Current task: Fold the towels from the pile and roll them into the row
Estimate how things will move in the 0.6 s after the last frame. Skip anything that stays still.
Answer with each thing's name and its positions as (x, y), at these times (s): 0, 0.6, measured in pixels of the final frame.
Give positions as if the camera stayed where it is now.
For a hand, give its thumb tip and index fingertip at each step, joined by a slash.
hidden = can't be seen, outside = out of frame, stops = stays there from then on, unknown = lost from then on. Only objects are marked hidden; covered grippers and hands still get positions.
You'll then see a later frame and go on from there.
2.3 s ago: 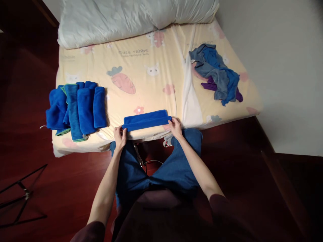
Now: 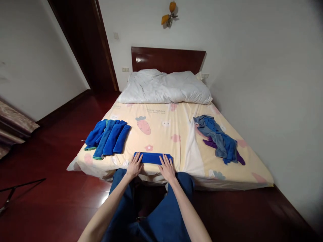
left hand: (142, 164)/(143, 154) (149, 154)/(147, 158)

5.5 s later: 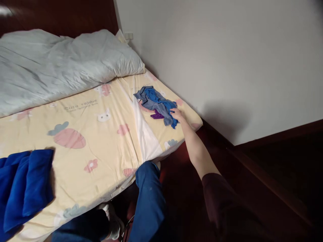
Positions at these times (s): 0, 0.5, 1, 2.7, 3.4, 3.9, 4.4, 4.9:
blue towel with pink stain: (170, 110) (172, 111) (181, 100) outside outside outside (48, 218) outside
right hand: (171, 112)/(170, 110) (174, 107)/(174, 103) (183, 71)/(180, 70) outside (140, 198)/(130, 200) (148, 159)/(147, 158) (168, 126)/(170, 123) (191, 145)/(205, 145)

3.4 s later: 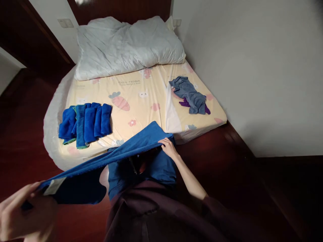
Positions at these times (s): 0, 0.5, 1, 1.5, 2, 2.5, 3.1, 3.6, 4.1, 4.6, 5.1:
blue towel with pink stain: (108, 161) (116, 144) (137, 120) (145, 135) (153, 118) (146, 100) (150, 117) stops
right hand: (163, 144)/(157, 143) (175, 123)/(174, 123) (200, 99)/(201, 99) (214, 103)/(222, 106) (194, 88)/(196, 90) (188, 104)/(186, 104) (190, 123)/(189, 122) (188, 121)/(187, 121) (149, 123)/(148, 117) (157, 122)/(157, 116) (179, 117)/(181, 112)

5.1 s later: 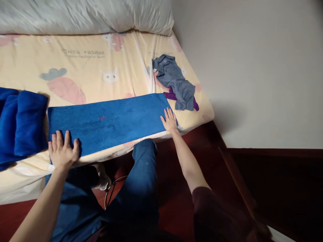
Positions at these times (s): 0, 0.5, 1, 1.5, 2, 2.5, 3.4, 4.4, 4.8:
left hand: (79, 141)/(70, 129) (82, 141)/(75, 130) (98, 116)/(94, 108) (75, 115)/(67, 107) (77, 115)/(69, 105) (72, 120)/(68, 112) (70, 183)/(66, 169) (75, 181)/(80, 172) (110, 112)/(113, 110)
right hand: (162, 117)/(165, 109) (161, 117)/(165, 110) (126, 112)/(123, 105) (171, 95)/(172, 94) (150, 101)/(149, 95) (159, 99)/(163, 93) (168, 136)/(174, 129) (127, 145)/(129, 142) (128, 141)/(127, 143)

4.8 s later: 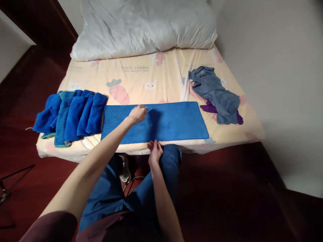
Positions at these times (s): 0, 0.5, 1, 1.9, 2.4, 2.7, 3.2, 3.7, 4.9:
blue towel with pink stain: (154, 122) (153, 122) (154, 120) (134, 24) hidden hidden (93, 188) (105, 89) (133, 124)
left hand: (146, 112)/(148, 111) (154, 106)/(153, 102) (153, 99)/(154, 95) unknown

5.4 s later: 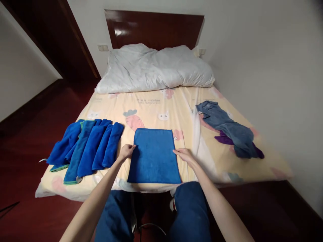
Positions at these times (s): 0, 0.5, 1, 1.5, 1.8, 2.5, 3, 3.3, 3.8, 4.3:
left hand: (136, 145)/(131, 151) (139, 128)/(139, 129) (140, 130)/(140, 129) (139, 124)/(139, 125) (147, 129)/(148, 123) (153, 144)/(153, 136) (144, 167)/(145, 156) (136, 177)/(137, 164) (133, 185)/(137, 174) (132, 175)/(140, 168)
right hand: (171, 150)/(173, 153) (170, 129)/(171, 133) (170, 131)/(171, 131) (171, 125)/(171, 125) (162, 129)/(162, 123) (160, 141)/(160, 134) (165, 164)/(165, 153) (174, 172)/(173, 160) (180, 183)/(173, 174) (180, 177)/(172, 168)

